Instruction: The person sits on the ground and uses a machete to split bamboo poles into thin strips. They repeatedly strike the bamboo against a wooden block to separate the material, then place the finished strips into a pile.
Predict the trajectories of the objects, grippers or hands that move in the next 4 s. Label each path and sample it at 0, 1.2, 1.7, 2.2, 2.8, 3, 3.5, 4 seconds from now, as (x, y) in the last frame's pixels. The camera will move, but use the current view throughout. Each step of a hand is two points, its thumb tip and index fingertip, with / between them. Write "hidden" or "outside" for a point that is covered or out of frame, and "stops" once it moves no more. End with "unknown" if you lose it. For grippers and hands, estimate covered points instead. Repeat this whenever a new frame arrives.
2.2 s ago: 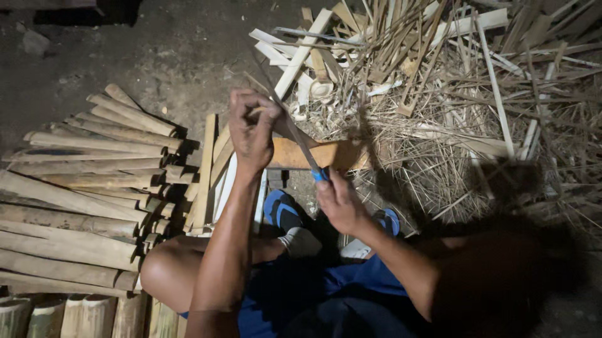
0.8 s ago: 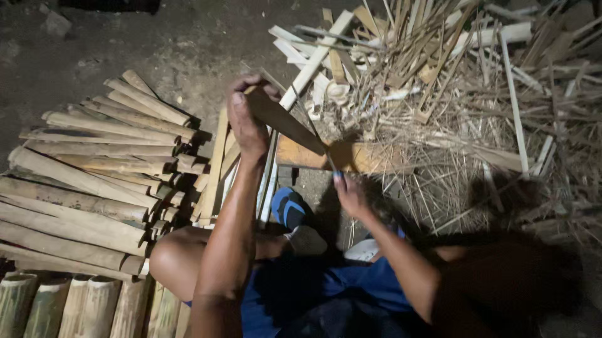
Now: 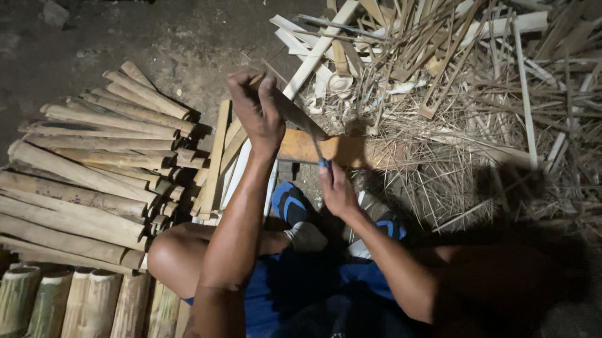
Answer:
blue-handled machete: (311, 137) (338, 148) (341, 152) (336, 152) (337, 152) (309, 130) (318, 128) (341, 146)
split bamboo slat: (292, 113) (266, 84) (299, 102) (281, 127) (283, 118) (282, 109) (283, 101) (262, 111)
left hand: (265, 79)/(255, 77) (261, 86)/(245, 68) (306, 99)/(299, 91) (239, 98)/(253, 101) (254, 94)/(253, 72) (283, 91)/(260, 68) (284, 78)/(256, 69) (290, 119)/(281, 113)
right hand: (328, 171)/(328, 174) (354, 177)/(354, 189) (351, 176)/(351, 185) (343, 168)/(348, 168) (349, 177)/(349, 189) (337, 176)/(335, 182) (338, 172)/(336, 176) (349, 177)/(353, 188)

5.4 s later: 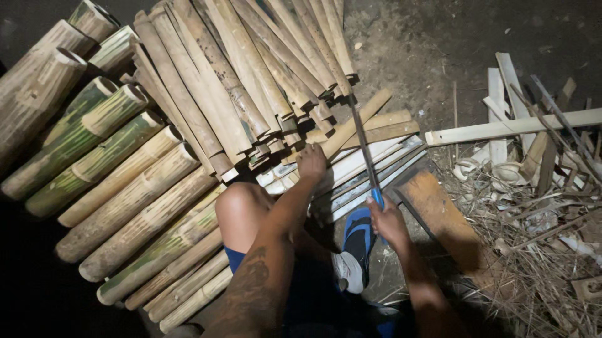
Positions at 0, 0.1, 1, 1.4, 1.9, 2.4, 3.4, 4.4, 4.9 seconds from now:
blue-handled machete: (364, 146) (372, 143) outside outside outside outside outside (493, 222) (538, 237)
split bamboo slat: (346, 131) (349, 133) outside outside outside outside outside outside outside
left hand: (322, 152)/(315, 141) (331, 164)/(322, 153) (558, 264)/outside (556, 295)/outside (552, 297)/outside (572, 303)/outside outside outside outside
right hand: (369, 198)/(371, 207) (373, 198)/(375, 207) outside outside outside outside outside (480, 253)/(489, 254) (518, 254)/(541, 249)

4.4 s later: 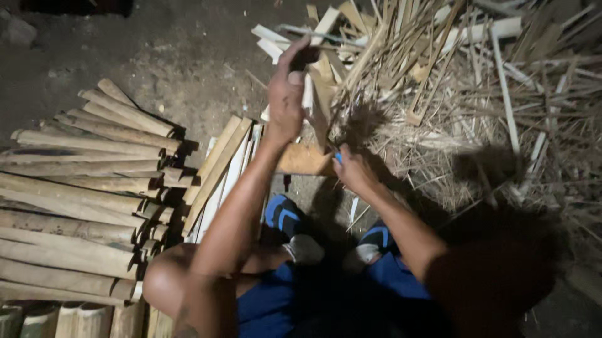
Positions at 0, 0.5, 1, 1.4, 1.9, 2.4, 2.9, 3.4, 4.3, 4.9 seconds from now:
blue-handled machete: (325, 136) (343, 122) (334, 114) (329, 110) (336, 156) (309, 108) (331, 155) (321, 154) (300, 135) (293, 119)
split bamboo slat: (318, 103) (314, 72) (310, 70) (304, 70) (269, 105) (298, 127) (297, 131) (269, 127) (279, 112) (283, 119)
left hand: (297, 76)/(306, 55) (323, 49)/(317, 17) (311, 34)/(297, 5) (298, 40)/(287, 7) (228, 72)/(214, 55) (304, 117)/(293, 113) (278, 100)/(273, 98) (227, 98)/(229, 96) (264, 88)/(262, 85) (264, 84)/(257, 84)
right hand: (338, 162)/(345, 156) (345, 142)/(352, 126) (338, 147)/(350, 129) (340, 149)/(349, 131) (344, 189)/(349, 179) (335, 179)/(333, 187) (343, 179)/(346, 184) (331, 178)/(332, 181) (319, 185)/(321, 180) (315, 164)/(316, 175)

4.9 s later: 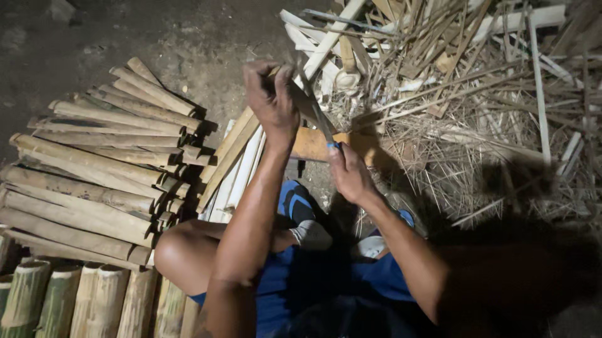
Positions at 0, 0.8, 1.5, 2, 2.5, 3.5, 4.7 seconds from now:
blue-handled machete: (314, 103) (354, 156) (330, 124) (336, 144) (316, 114) (332, 133) (274, 132)
split bamboo slat: (303, 103) (286, 59) (304, 99) (291, 114) (298, 107) (300, 91) (182, 107)
left hand: (286, 65)/(279, 65) (297, 88)/(271, 70) (288, 74)/(291, 73) (259, 73)/(266, 82) (283, 78)/(286, 85) (299, 66)/(280, 43) (244, 140)/(223, 142)
right hand: (333, 151)/(333, 163) (359, 173)/(365, 174) (348, 168)/(350, 176) (346, 167)/(351, 167) (348, 174)/(348, 169) (349, 162)/(353, 163) (304, 165)/(307, 178)

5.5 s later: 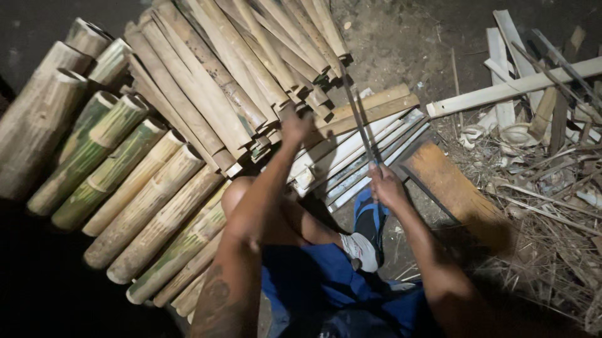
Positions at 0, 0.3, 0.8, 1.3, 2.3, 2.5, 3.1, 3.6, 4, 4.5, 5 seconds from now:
blue-handled machete: (360, 120) (369, 128) (374, 125) (397, 116) outside outside outside outside outside (536, 181) (488, 220)
split bamboo slat: (362, 118) (362, 118) (352, 120) (374, 110) outside outside outside outside outside outside outside
left hand: (312, 116)/(297, 106) (342, 149)/(337, 139) (332, 144)/(328, 136) (356, 137)/(346, 122) (570, 280)/outside (567, 285)/outside (582, 288)/outside (572, 276)/outside outside (565, 101)/(539, 90) outside
right hand: (371, 166)/(368, 179) (374, 184)/(377, 195) (379, 179)/(382, 188) (394, 179)/(398, 187) outside outside outside outside outside (526, 282)/(549, 271) (472, 232)/(481, 234)

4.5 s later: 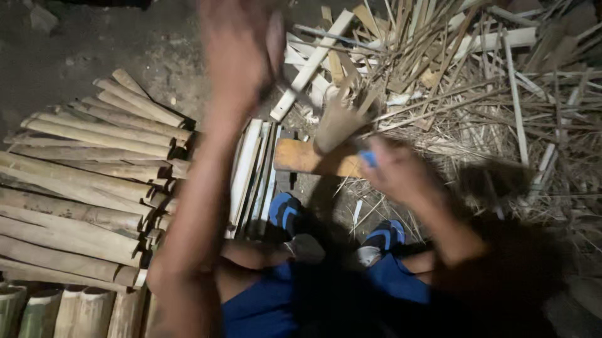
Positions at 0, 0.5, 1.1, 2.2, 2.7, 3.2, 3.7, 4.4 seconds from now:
blue-handled machete: (315, 109) (336, 152) (333, 168) (331, 160) (374, 142) (309, 120) (318, 130) (311, 127)
split bamboo slat: (337, 124) (329, 101) (306, 119) (292, 94) (300, 116) (304, 129) (304, 126) (302, 117)
left hand: (271, 59)/(260, 63) (334, 72)/(341, 74) (299, 61)/(285, 31) (288, 50)/(273, 30) (282, 79)/(275, 74) (301, 109)/(293, 107) (286, 90)/(284, 91) (295, 87)/(286, 90)
right hand: (367, 169)/(373, 152) (334, 167)/(341, 164) (337, 190)/(340, 188) (348, 191)/(350, 183) (375, 180)/(383, 167) (339, 181)/(341, 182) (346, 181)/(345, 186) (332, 175)/(336, 173)

